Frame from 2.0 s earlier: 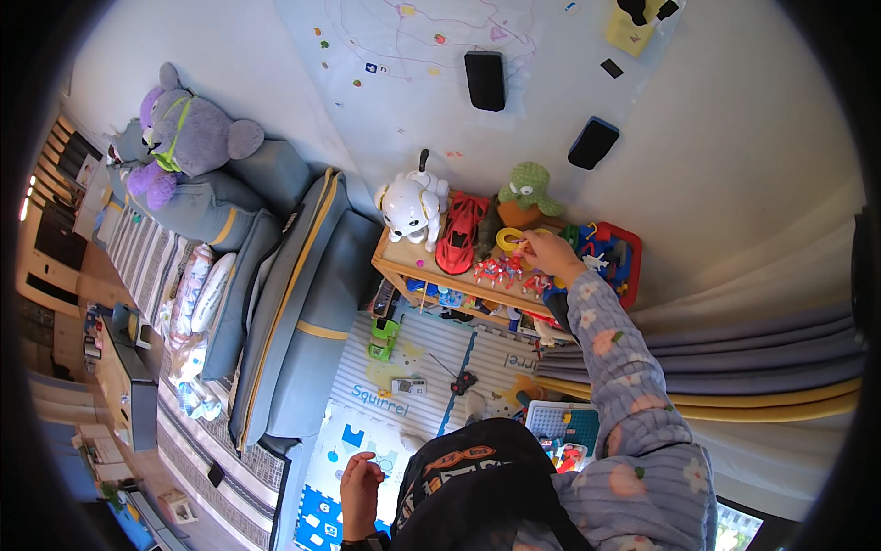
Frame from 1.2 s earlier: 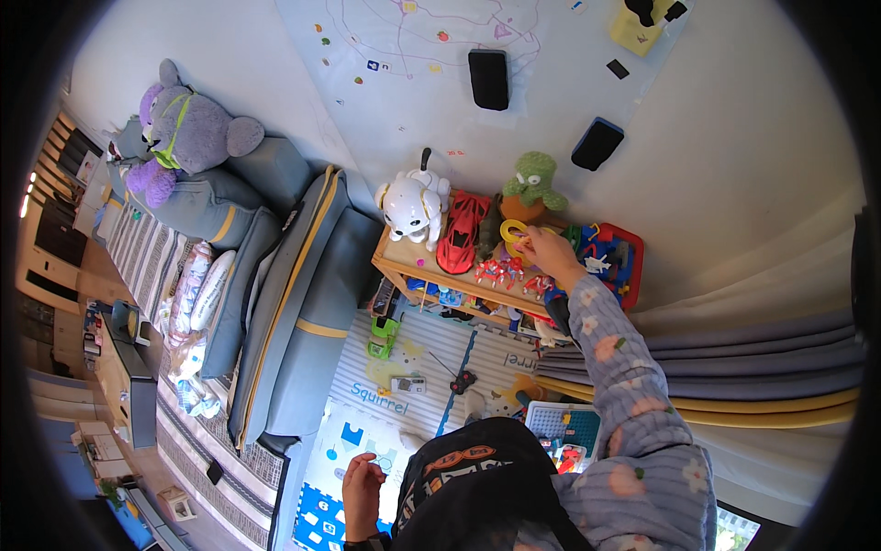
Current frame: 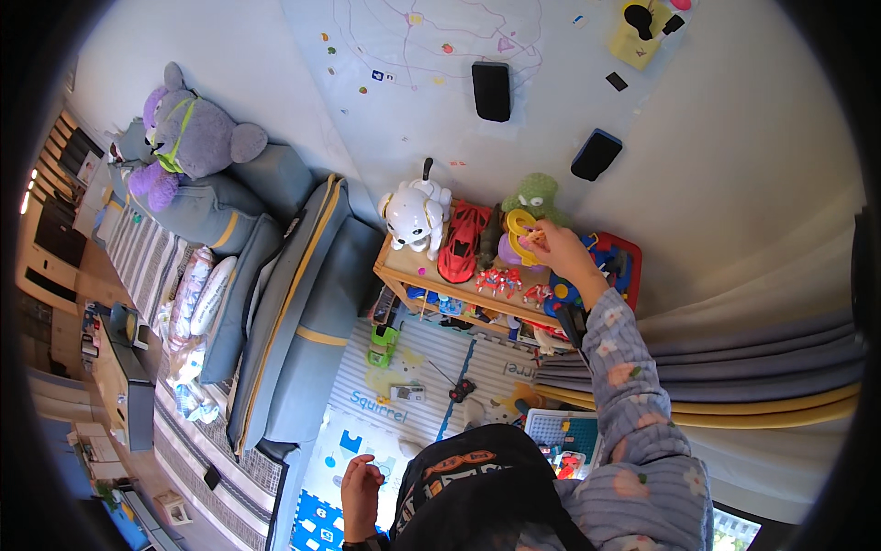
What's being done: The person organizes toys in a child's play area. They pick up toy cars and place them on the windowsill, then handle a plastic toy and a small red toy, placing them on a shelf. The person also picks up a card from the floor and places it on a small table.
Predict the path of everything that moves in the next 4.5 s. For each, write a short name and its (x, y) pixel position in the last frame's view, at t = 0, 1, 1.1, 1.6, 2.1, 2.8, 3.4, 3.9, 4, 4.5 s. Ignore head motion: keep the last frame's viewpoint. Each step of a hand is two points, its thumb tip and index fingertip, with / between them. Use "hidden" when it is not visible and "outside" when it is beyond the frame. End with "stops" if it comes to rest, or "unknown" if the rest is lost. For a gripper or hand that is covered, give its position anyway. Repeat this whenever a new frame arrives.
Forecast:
purple toy tower with yellow spiral track: (520, 238) (560, 248) (565, 249) (463, 437) (464, 449) (395, 433) (384, 433) (426, 479) (412, 469) (404, 482)
left hand: (361, 462)/(369, 457) (368, 454)/(376, 445) (375, 453)/(381, 443) (465, 478)/(448, 413) (465, 476)/(446, 416) (374, 483)/(360, 411) (403, 497)/(345, 442) outside/(322, 410) (366, 512)/(358, 408) (391, 517)/(358, 472)
right hand: (528, 243)/(537, 230) (571, 267)/(577, 244) (578, 267)/(584, 242) (490, 450)/(486, 419) (468, 437)/(456, 415) (452, 464)/(448, 421) (454, 447)/(444, 426) (458, 452)/(446, 447) (449, 451)/(428, 443) (470, 512)/(433, 498)

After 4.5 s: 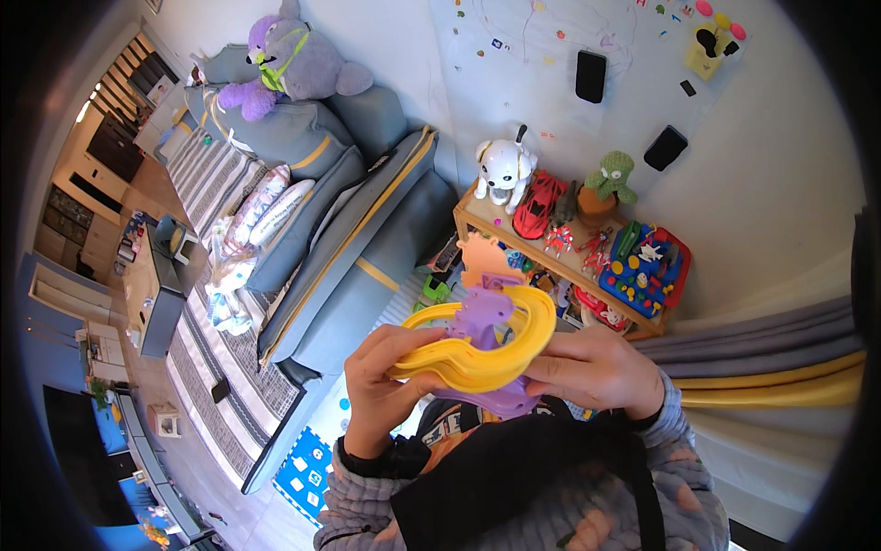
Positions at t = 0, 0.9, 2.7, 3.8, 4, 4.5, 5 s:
purple toy tower with yellow spiral track: (482, 344) (449, 381) (507, 298) (511, 323) (510, 320) (507, 326) (446, 344)
left hand: (454, 387)/(435, 331) (424, 372)/(409, 347) (418, 353)/(442, 331) (525, 394)/(511, 372) (517, 389)/(514, 364) (517, 405)/(504, 357) (499, 406)/(456, 342)
right hand: (533, 397)/(509, 360) (519, 334)/(507, 324) (539, 292)/(512, 303) (544, 308)/(506, 308) (544, 309)/(508, 308) (537, 311)/(503, 300) (486, 325)/(467, 311)

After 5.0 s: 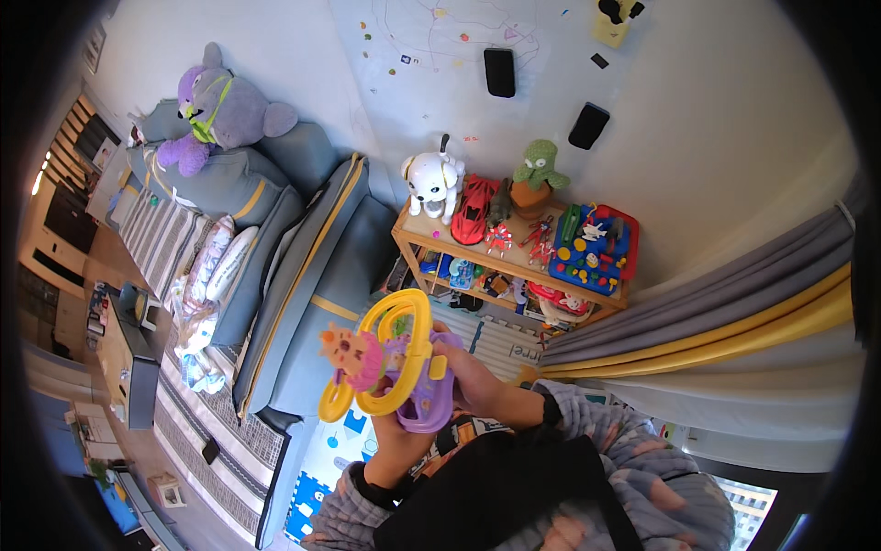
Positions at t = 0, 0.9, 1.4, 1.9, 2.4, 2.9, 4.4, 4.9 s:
purple toy tower with yellow spiral track: (395, 364) (399, 350) (408, 348) (374, 354) (386, 363) (382, 363) (611, 329) (634, 344)
left hand: (462, 415)/(402, 360) (414, 405)/(401, 389) (419, 408)/(407, 390) (393, 398)/(373, 372) (403, 398)/(383, 375) (397, 396)/(377, 370) (539, 298)/(555, 274) (545, 230)/(535, 233)
right hand: (430, 338)/(410, 328) (389, 431)/(377, 416) (396, 430)/(390, 417) (401, 412)/(389, 393) (417, 423)/(402, 386) (414, 422)/(394, 374) (632, 358)/(636, 324) (643, 371)/(656, 354)

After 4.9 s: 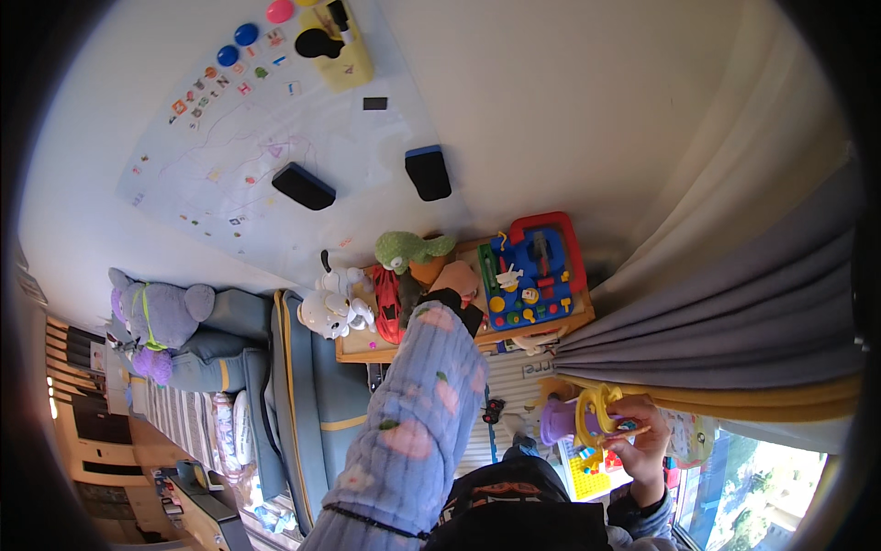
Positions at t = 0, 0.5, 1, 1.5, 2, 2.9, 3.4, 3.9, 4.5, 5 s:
purple toy tower with yellow spiral track: (585, 417) (580, 419) (583, 425) (577, 417) (462, 285) (441, 289) (445, 294) (446, 292) (436, 291) (431, 299)
red and silver action figure: hidden hidden hidden (480, 259) (386, 438) (381, 489) (385, 490) (383, 496) (381, 484) (408, 417)
left hand: (471, 279)/(465, 287) (474, 281)/(466, 287) (473, 287)/(468, 291) (491, 284)/(490, 261) (391, 460)/(370, 422) (383, 509)/(360, 483) (385, 510)/(363, 485) (383, 514)/(361, 491) (387, 505)/(369, 480) (444, 448)/(433, 423)
right hand: (600, 449)/(619, 412) (587, 449)/(605, 419) (588, 453)/(608, 427) (579, 453)/(606, 423) (480, 310)/(484, 277) (443, 297)/(442, 278) (448, 298)/(447, 284) (448, 299)/(445, 287) (441, 303)/(434, 281) (426, 440)/(416, 420)

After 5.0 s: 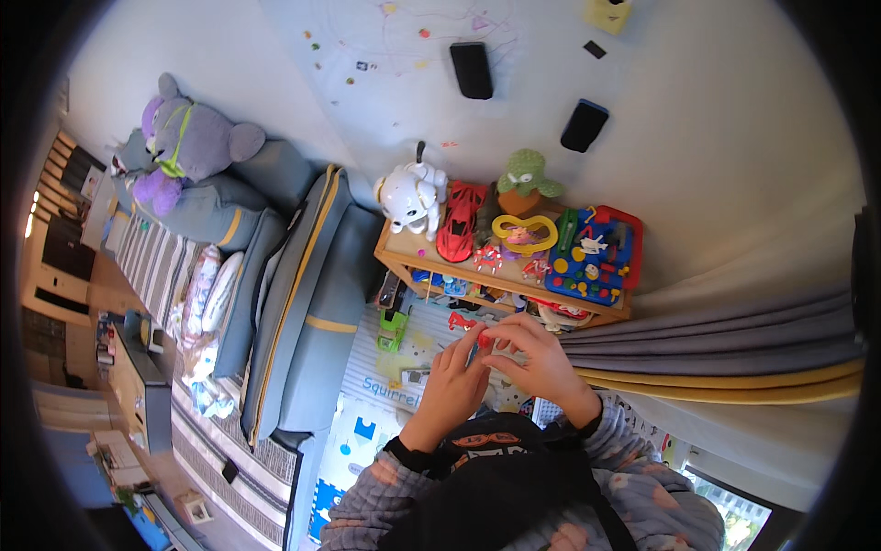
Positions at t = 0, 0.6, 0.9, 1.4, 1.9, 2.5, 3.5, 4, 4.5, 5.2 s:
red and silver action figure: (471, 329) (555, 240) (526, 233) (517, 243) (516, 251) (513, 250) (507, 255) stops
orange and green billiards toy box: hidden hidden hidden hidden hidden hidden (372, 279) (372, 279) (407, 261) (366, 242)
left hand: (483, 375)/(489, 345) (458, 389)/(462, 359) (386, 419)/(388, 400) (387, 426)/(390, 409) (387, 426)/(390, 410) (395, 427)/(398, 413) (310, 411)/(317, 396) (278, 352)/(255, 342) (281, 340)/(262, 333) (277, 340)/(259, 336)
right hand: (491, 357)/(492, 332) (546, 244)/(553, 232) (527, 237)/(531, 226) (515, 250)/(516, 237) (517, 255)/(516, 242) (522, 253)/(516, 238) (460, 391)/(454, 384) (401, 357)/(411, 347) (388, 299)/(427, 305) (334, 273)/(355, 263)

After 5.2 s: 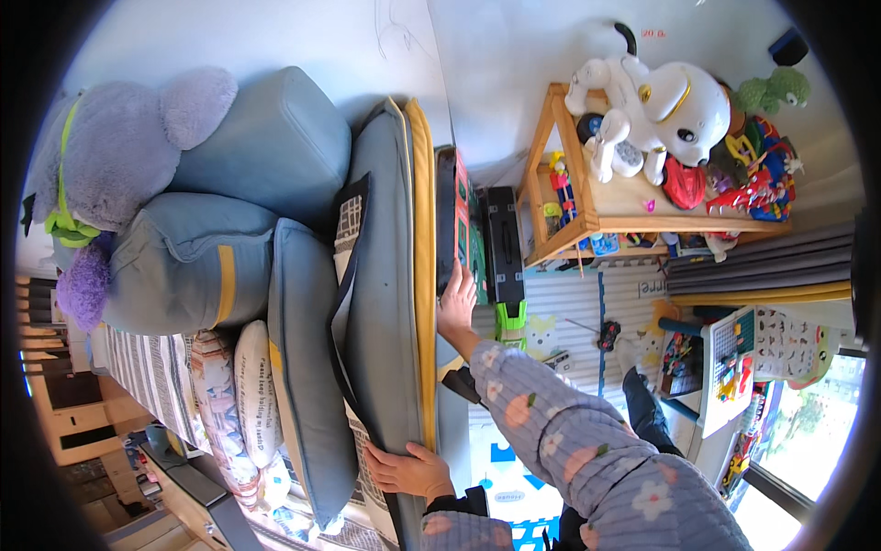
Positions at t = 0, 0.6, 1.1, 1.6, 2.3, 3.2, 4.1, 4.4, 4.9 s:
orange and green billiards toy box: (458, 220) (454, 246) stops
black remote control with antenna: (608, 335) (608, 335) (608, 335) (605, 330) (659, 224) (656, 223) (656, 223) (656, 223) (639, 232)
light blue handheld game toy: (604, 244) (604, 244) (604, 244) (604, 244) (604, 244) (598, 232) (590, 220) stops
left hand: (406, 441)/(365, 445) (398, 444)/(358, 447) (368, 460)/(334, 460) (330, 491)/(294, 487) (351, 460)/(320, 459) (366, 466)/(334, 462) (366, 470)/(329, 468) stops
right hand: (429, 287)/(461, 258) (479, 331)/(486, 308) (611, 375)/(610, 367) (594, 339)/(613, 316) (648, 235)/(666, 205) (608, 246)/(602, 231) (603, 233)/(596, 216) (615, 228)/(611, 208) (627, 215)/(623, 198)

